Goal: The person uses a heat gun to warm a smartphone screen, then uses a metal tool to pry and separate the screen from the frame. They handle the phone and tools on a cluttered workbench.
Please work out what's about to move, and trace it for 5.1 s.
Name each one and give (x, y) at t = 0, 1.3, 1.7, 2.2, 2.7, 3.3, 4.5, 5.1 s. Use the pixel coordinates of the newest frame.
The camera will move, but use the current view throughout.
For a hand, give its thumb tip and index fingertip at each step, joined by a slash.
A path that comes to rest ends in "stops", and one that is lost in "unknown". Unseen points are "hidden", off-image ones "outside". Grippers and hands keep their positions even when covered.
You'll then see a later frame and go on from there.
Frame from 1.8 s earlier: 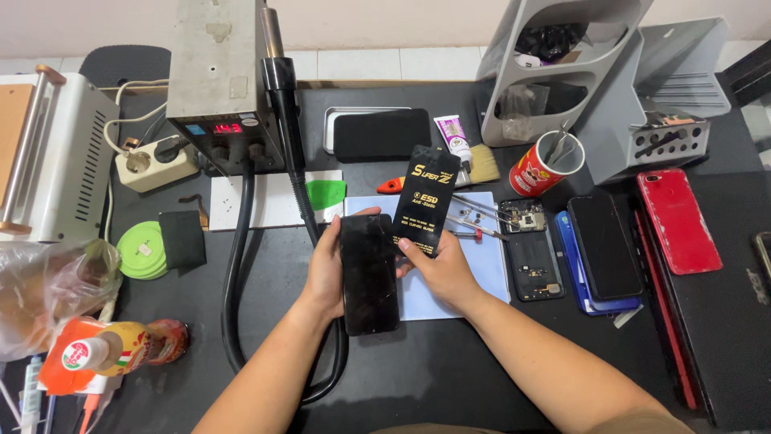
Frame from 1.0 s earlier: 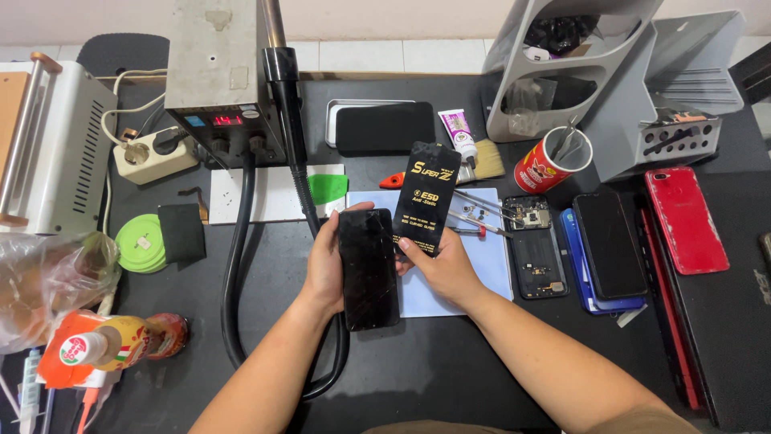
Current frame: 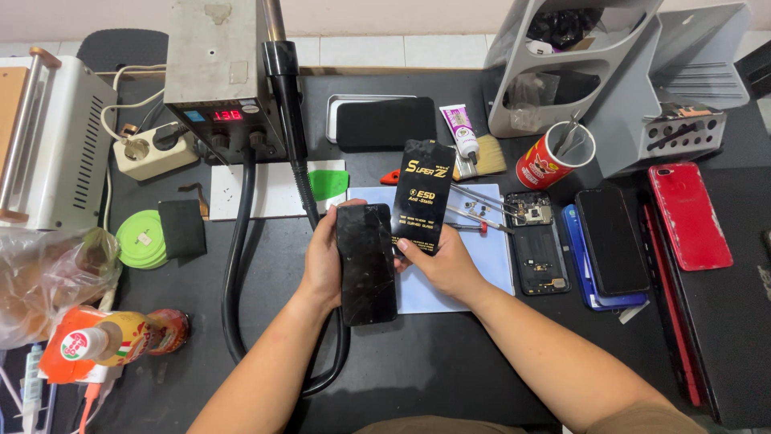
black Super Z screen protector sheet: (423, 197) (417, 201) (415, 201) (414, 200) (412, 202) (410, 201) (410, 205) (408, 208)
left hand: (332, 207)/(366, 204) (329, 209)/(368, 209) (331, 209)/(367, 210) (328, 209)/(360, 210) (326, 210)/(357, 207) (322, 208)/(357, 205) (318, 209)/(349, 205) (314, 207)/(351, 200)
right hand: (401, 244)/(395, 243) (399, 248)/(396, 238) (397, 249)/(396, 240) (396, 249)/(393, 242) (395, 251)/(393, 246) (394, 252)/(392, 250) (394, 254)/(391, 258) (394, 257)/(389, 256)

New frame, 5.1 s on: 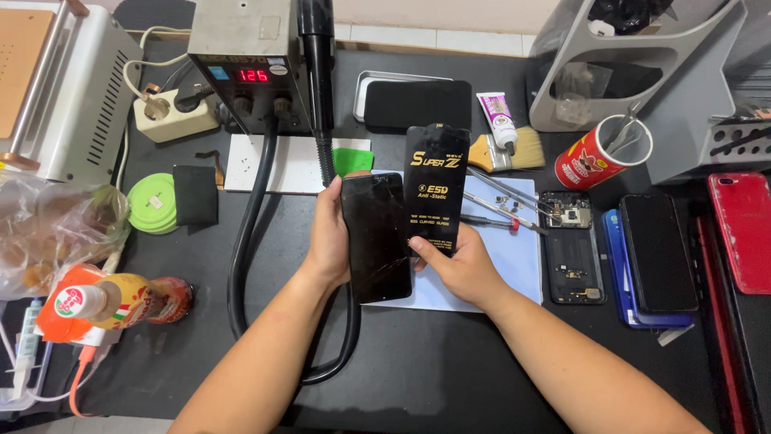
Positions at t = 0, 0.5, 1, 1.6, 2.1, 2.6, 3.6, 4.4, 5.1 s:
black Super Z screen protector sheet: (435, 190) (443, 185) (444, 185) (442, 188) (424, 194) (418, 198) stops
left hand: (334, 180)/(374, 177) (352, 188)/(386, 193) (353, 188)/(387, 196) (357, 187)/(387, 196) (337, 184)/(370, 185) (331, 182)/(361, 176) (324, 182)/(354, 175) (323, 175)/(356, 172) (324, 175)/(361, 173)
right hand: (415, 242)/(409, 241) (419, 234)/(415, 232) (422, 232)/(416, 225) (423, 228)/(419, 218) (413, 238)/(408, 230) (411, 244)/(408, 235) (410, 248)/(405, 237) (409, 247)/(404, 236) (411, 243)/(407, 229)

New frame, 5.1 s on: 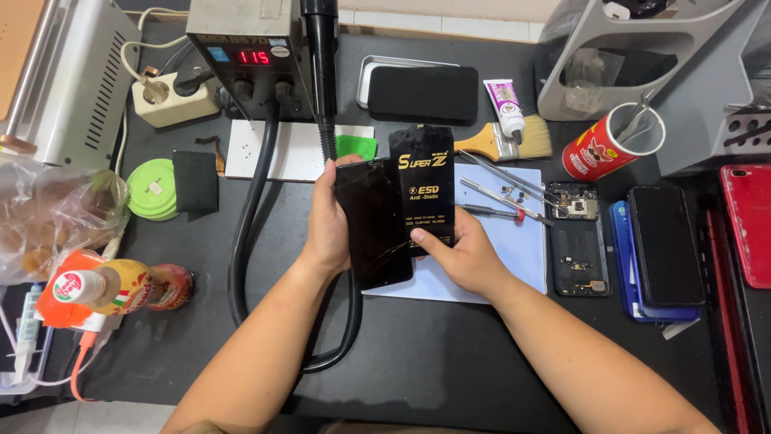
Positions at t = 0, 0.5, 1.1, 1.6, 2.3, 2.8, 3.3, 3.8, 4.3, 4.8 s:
black smartphone with cracked screen: (373, 224) (374, 223) (378, 226) (380, 228) (384, 230) stops
black Super Z screen protector sheet: (423, 190) (423, 189) (427, 188) (432, 189) (438, 184) (437, 195) stops
left hand: (329, 163)/(366, 161) (331, 163)/(368, 161) (339, 163)/(373, 167) (344, 165)/(378, 170) (353, 168)/(384, 171) (348, 166)/(380, 166) (354, 168)/(386, 173) (414, 216)/(382, 166) (419, 223)/(388, 173) (420, 223)/(384, 170)
right hand: (416, 234)/(413, 219) (417, 232)/(413, 215) (420, 230)/(416, 212) (424, 229)/(419, 214) (430, 220)/(430, 193) (427, 223)/(425, 209) (433, 220)/(435, 188) stops

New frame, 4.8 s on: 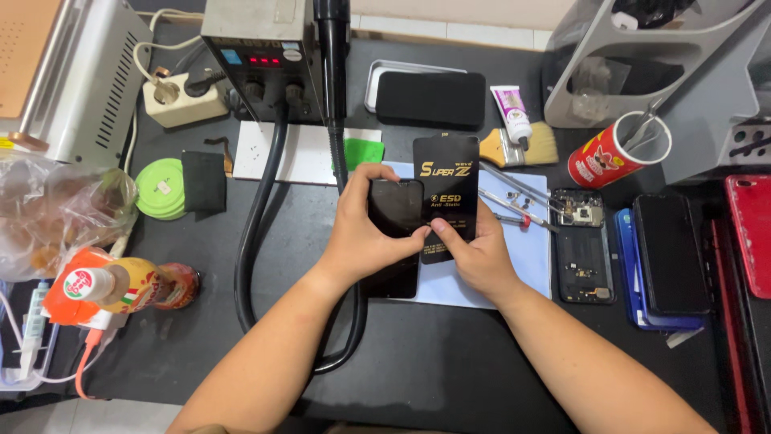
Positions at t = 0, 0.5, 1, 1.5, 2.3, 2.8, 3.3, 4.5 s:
black smartphone with cracked screen: (393, 239) (393, 239) (390, 238) (374, 245) (391, 246) (388, 241) (377, 230) (379, 230)
black Super Z screen protector sheet: (446, 199) (444, 198) (444, 199) (454, 189) (483, 177) (453, 191) (434, 201) (436, 202)
left hand: (425, 229)/(391, 178) (423, 230)/(390, 181) (420, 227)/(388, 177) (393, 225)/(385, 174) (420, 237)/(395, 184) (414, 224)/(382, 178) (400, 213)/(360, 168) (395, 211)/(362, 161)
right hand: (435, 223)/(437, 197) (439, 219)/(435, 196) (442, 221)/(436, 201) (448, 220)/(447, 189) (444, 218)/(456, 199) (424, 242)/(431, 215) (417, 257)/(412, 236) (417, 256)/(413, 254)

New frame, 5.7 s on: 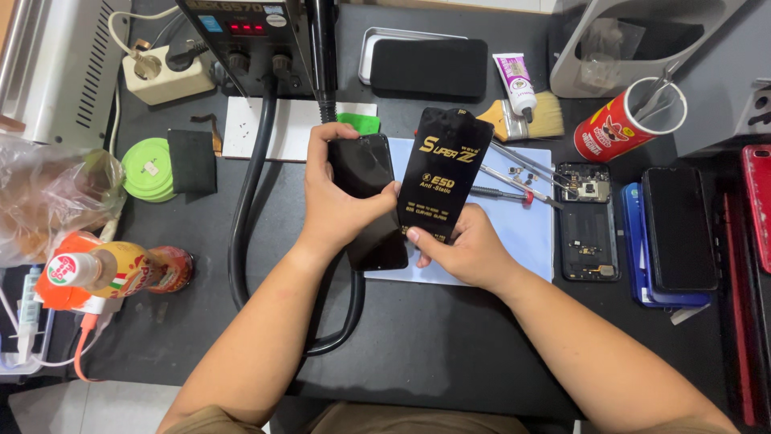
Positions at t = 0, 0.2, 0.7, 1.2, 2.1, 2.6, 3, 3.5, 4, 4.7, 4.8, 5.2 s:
black smartphone with cracked screen: (369, 203) (373, 205) (374, 203) (374, 200) (347, 179) (343, 178) (342, 177) (341, 178) (340, 181) stops
black Super Z screen protector sheet: (438, 180) (438, 174) (445, 167) (446, 166) (420, 188) (425, 183) (436, 177) (445, 169) (438, 182) (434, 189) (435, 189) (437, 202)
left hand: (399, 188)/(355, 135) (393, 176)/(354, 127) (326, 150)/(360, 129) (317, 136)/(380, 121) (280, 131)/(349, 118) (273, 135)/(332, 110) (267, 138)/(337, 115) (251, 150)/(332, 118) (250, 163)/(324, 124) (249, 165)/(320, 124) (249, 167)/(318, 124) (249, 167)/(326, 127)
right hand: (413, 237)/(411, 234) (414, 231)/(411, 230) (416, 223)/(412, 223) (419, 219)/(414, 224) (407, 242)/(399, 242) (411, 233)/(403, 236) (412, 232)/(407, 233) (415, 225)/(411, 228) (402, 246)/(400, 243) (403, 237)/(396, 248) (405, 236)/(397, 249) (396, 252)/(392, 255)

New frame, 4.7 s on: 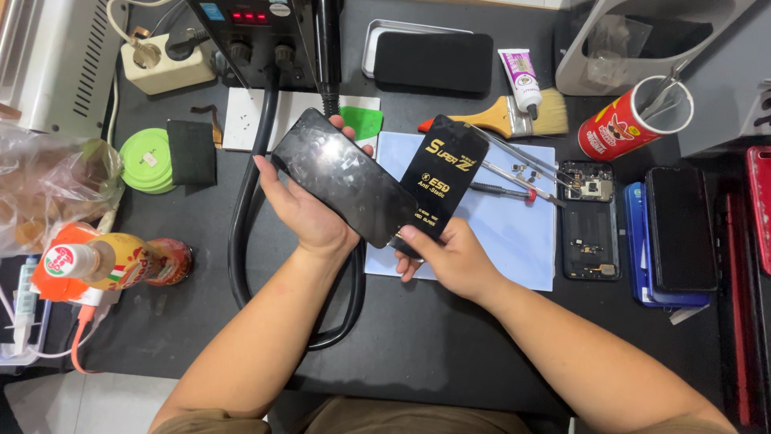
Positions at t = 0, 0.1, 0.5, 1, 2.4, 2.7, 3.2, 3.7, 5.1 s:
black smartphone with cracked screen: (345, 178) (343, 179) (346, 180) (346, 181) (377, 162) (406, 151) (413, 152) (404, 169) (420, 181)
black Super Z screen protector sheet: (438, 184) (439, 184) (441, 198) (439, 197) (490, 151) (525, 120) (548, 119) (533, 118) (538, 144)
left hand: (252, 157)/(325, 116) (252, 159)/(322, 116) (251, 159)/(331, 119) (254, 161)/(324, 121) (296, 164)/(311, 121) (401, 173)/(343, 107) (397, 181)/(364, 121) (405, 196)/(401, 139) (431, 214)/(410, 157)
right hand: (406, 233)/(399, 244) (408, 232)/(400, 245) (399, 247)/(395, 251) (398, 245)/(396, 252) (445, 190)/(437, 181) (480, 164)/(475, 156) (479, 171)/(475, 164) (485, 178)/(470, 168) (495, 178)/(475, 177)

